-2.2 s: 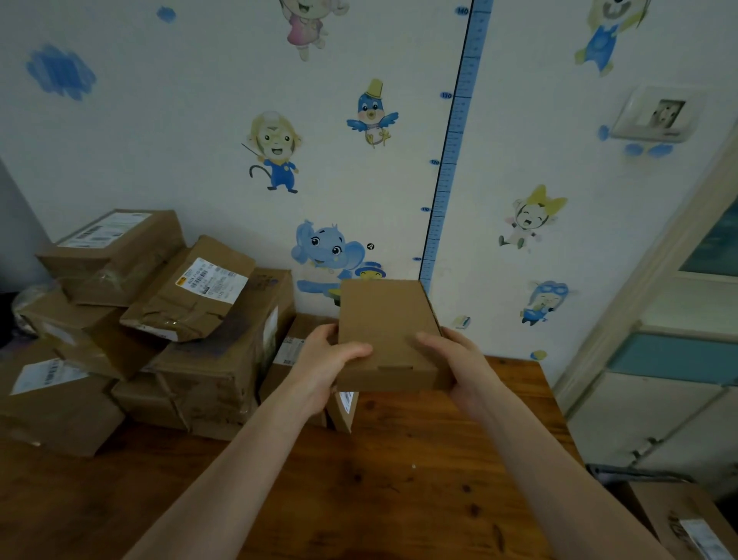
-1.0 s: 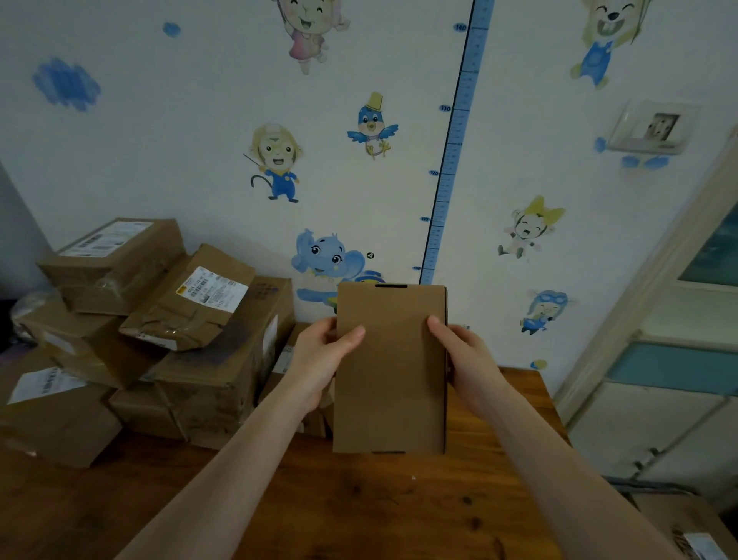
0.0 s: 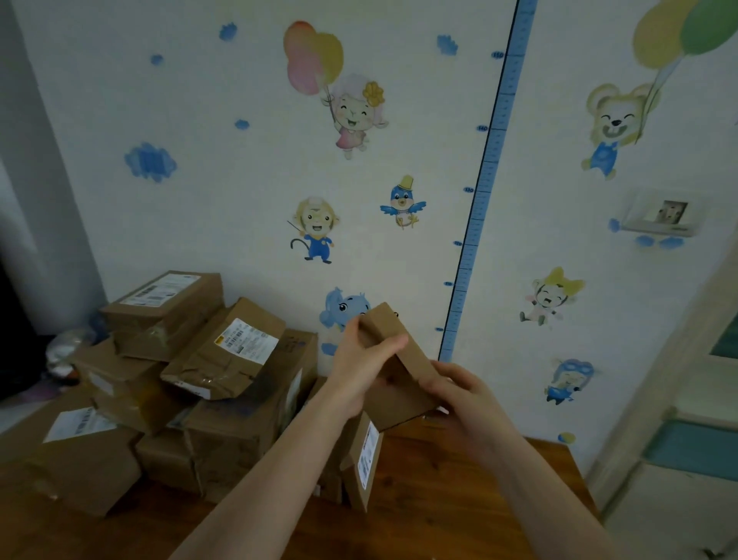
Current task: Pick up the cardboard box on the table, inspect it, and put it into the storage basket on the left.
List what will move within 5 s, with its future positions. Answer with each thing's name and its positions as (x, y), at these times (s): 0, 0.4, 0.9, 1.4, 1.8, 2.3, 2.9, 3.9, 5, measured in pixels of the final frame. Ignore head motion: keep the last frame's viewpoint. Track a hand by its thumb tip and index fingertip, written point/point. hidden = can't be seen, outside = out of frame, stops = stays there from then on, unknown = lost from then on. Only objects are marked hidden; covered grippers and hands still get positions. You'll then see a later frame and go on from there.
closed flat cardboard box with white label: (399, 369) (406, 363) (412, 339) (415, 366) (412, 390) (413, 379) (415, 346) (424, 391) (410, 360)
left hand: (409, 333)/(384, 317) (389, 309)/(390, 318) (417, 350)/(419, 331) (421, 361)/(422, 340) (426, 363)/(420, 338) (424, 368)/(418, 343) (427, 366)/(417, 341) (434, 374)/(431, 334) (428, 369)/(406, 331)
right hand: (419, 379)/(414, 366) (426, 357)/(415, 366) (419, 345)/(409, 350) (426, 341)/(423, 321) (430, 342)/(426, 333) (439, 340)/(433, 340) (429, 343)/(427, 343) (445, 338)/(430, 343) (433, 359)/(420, 351)

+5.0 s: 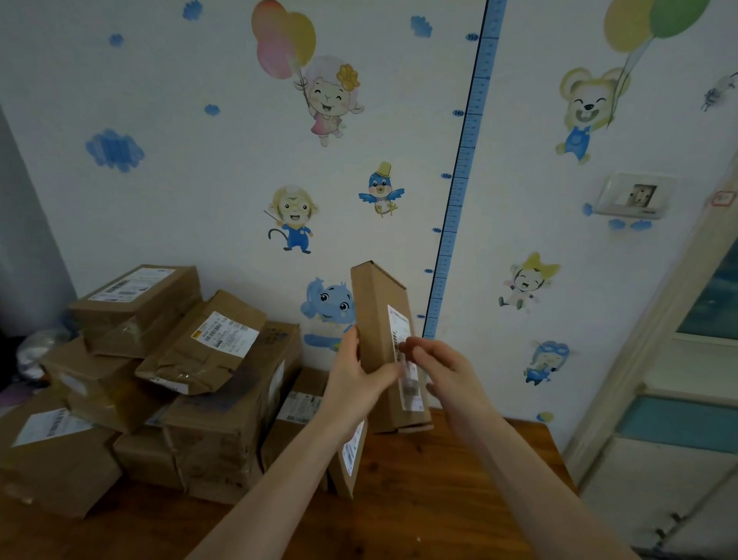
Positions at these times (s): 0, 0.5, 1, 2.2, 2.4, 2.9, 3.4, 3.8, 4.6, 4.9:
closed flat cardboard box with white label: (390, 349) (391, 349) (392, 369) (429, 422) (456, 431) (493, 472) (505, 469) (518, 465) (516, 450) (518, 449)
left hand: (407, 356)/(385, 320) (364, 349)/(348, 329) (361, 343)/(354, 340) (397, 403)/(384, 398) (432, 439)/(421, 429) (466, 448)/(434, 445) (491, 486)/(468, 480) (505, 493)/(485, 481) (501, 478)/(491, 467) (501, 471)/(485, 461)
right hand: (413, 347)/(400, 339) (434, 366)/(437, 353) (438, 379)/(430, 360) (479, 463)/(480, 464) (502, 469)/(501, 473) (529, 471)/(535, 468) (542, 481)/(540, 476) (552, 475)/(543, 463) (551, 456)/(547, 451) (556, 455)/(548, 447)

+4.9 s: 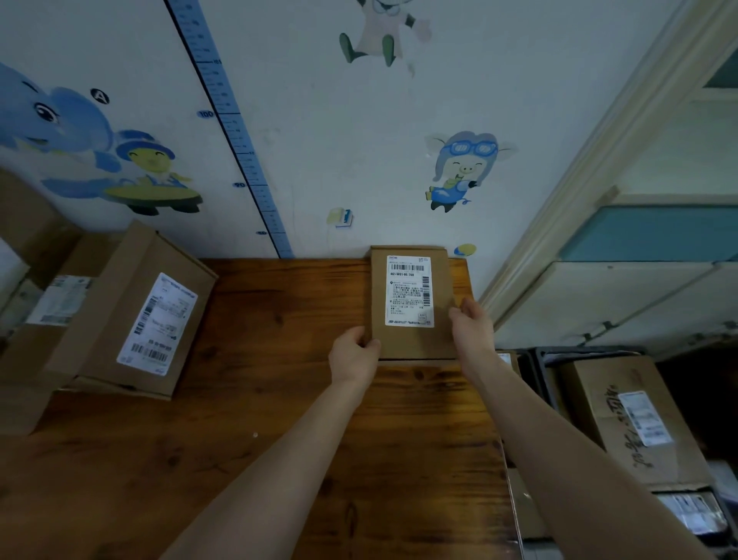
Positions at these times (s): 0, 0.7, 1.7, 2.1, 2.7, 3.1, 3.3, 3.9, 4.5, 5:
flat cardboard box with loose flap: (142, 316) (142, 316) (87, 342) (41, 352) outside outside outside outside outside outside
left hand: (374, 340)/(361, 325) (137, 354)/(129, 327) outside/(6, 340) outside outside outside outside outside outside outside
right hand: (454, 310)/(450, 297) (305, 326)/(332, 310) (116, 387)/(180, 373) (45, 405)/(114, 376) outside outside outside outside outside outside

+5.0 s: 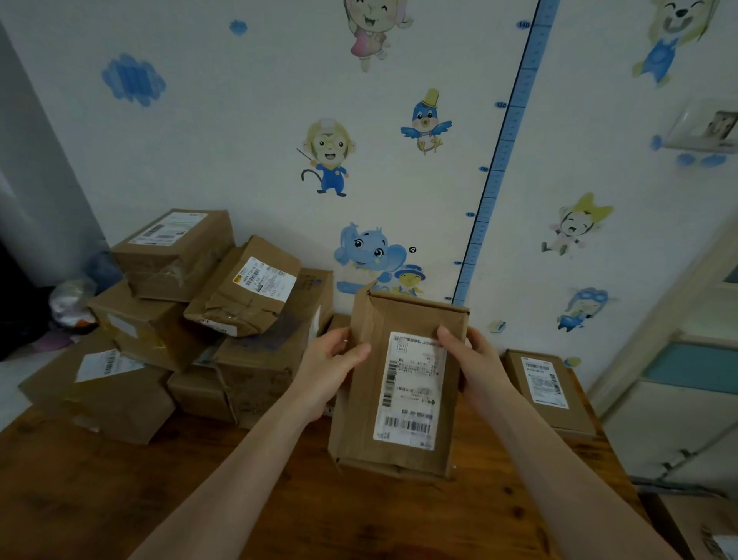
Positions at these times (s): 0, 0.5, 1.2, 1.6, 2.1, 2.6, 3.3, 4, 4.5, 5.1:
flat cardboard box with loose flap: (401, 383) (390, 397) (374, 399) (384, 366) (381, 350) (386, 357) (386, 340) (385, 358) (381, 365) (392, 335)
left hand: (369, 344)/(357, 325) (370, 337)/(369, 321) (379, 345)/(364, 321) (370, 317)/(348, 302) (372, 336)/(359, 305) (379, 342)/(361, 311) (357, 356)/(335, 338) (362, 348)/(347, 325) (361, 343)/(353, 321) (360, 302)/(361, 295)
right hand: (434, 329)/(441, 320) (442, 320)/(440, 317) (418, 334)/(422, 331) (409, 352)/(410, 338) (399, 357)/(393, 346) (396, 355)/(390, 347) (405, 351)/(426, 340) (413, 334)/(418, 333) (439, 314)/(428, 325) (437, 312)/(426, 318)

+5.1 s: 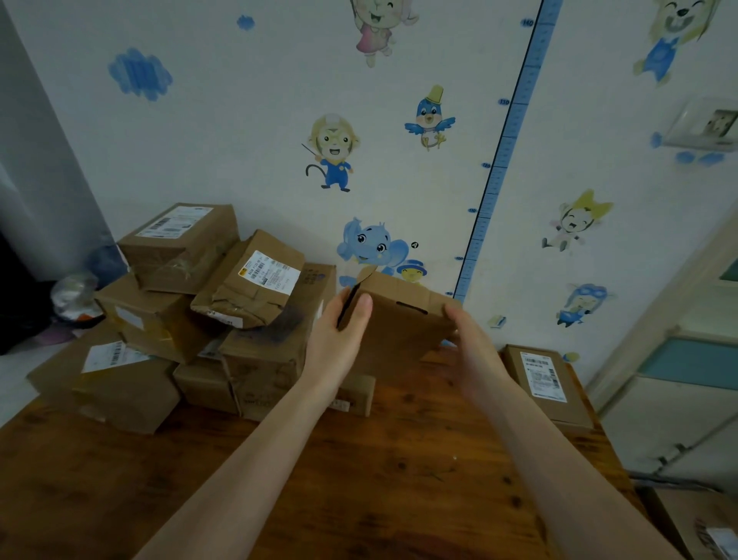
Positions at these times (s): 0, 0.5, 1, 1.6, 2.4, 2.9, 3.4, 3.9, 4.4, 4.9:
flat cardboard box with loose flap: (397, 326) (402, 325) (389, 322) (402, 323) (389, 340) (396, 294) (393, 291) (405, 297) (396, 305) (370, 302)
left hand: (366, 293)/(366, 287) (399, 288)/(367, 276) (384, 304)/(382, 284) (412, 360)/(404, 307) (388, 339)/(395, 308) (392, 343)/(388, 323) (399, 316)/(396, 296) (401, 338)/(402, 294) (395, 292)/(393, 304) (335, 315)/(346, 311)
right hand: (440, 304)/(429, 310) (440, 320)/(434, 330) (410, 361)/(408, 347) (414, 323)/(388, 332) (406, 309)/(387, 321) (417, 293)/(398, 306) (399, 318)/(390, 303) (409, 312)/(399, 296) (410, 314)/(392, 311) (411, 328)/(425, 316)

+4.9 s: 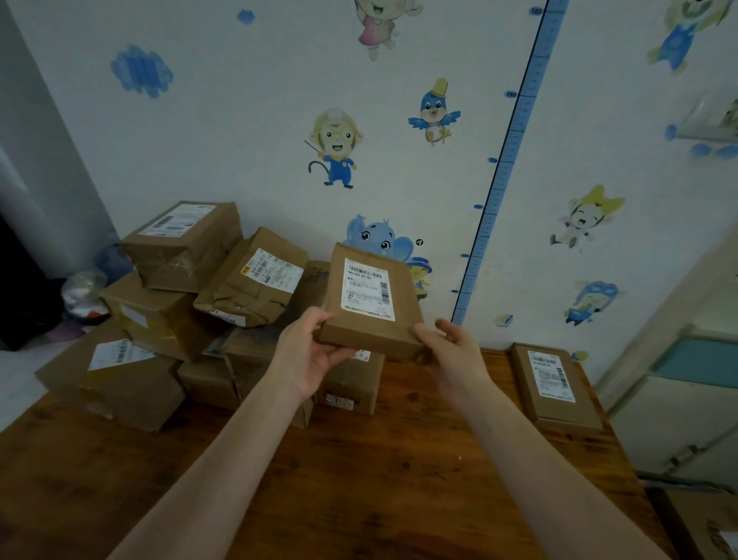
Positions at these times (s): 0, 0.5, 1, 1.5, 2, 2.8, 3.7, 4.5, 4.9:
flat cardboard box with loose flap: (371, 301) (387, 322) (511, 393) outside outside outside (643, 514) (607, 496) (609, 496)
left hand: (336, 314)/(347, 311) (358, 355)/(356, 341) (485, 430)/(478, 410) outside outside outside (645, 542)/(636, 543) (606, 527)/(602, 535) (610, 532)/(604, 539)
right hand: (413, 328)/(428, 316) (421, 366)/(435, 353) (557, 449)/(556, 431) outside outside outside (686, 557)/(675, 552) (643, 528)/(638, 524) (645, 530)/(641, 529)

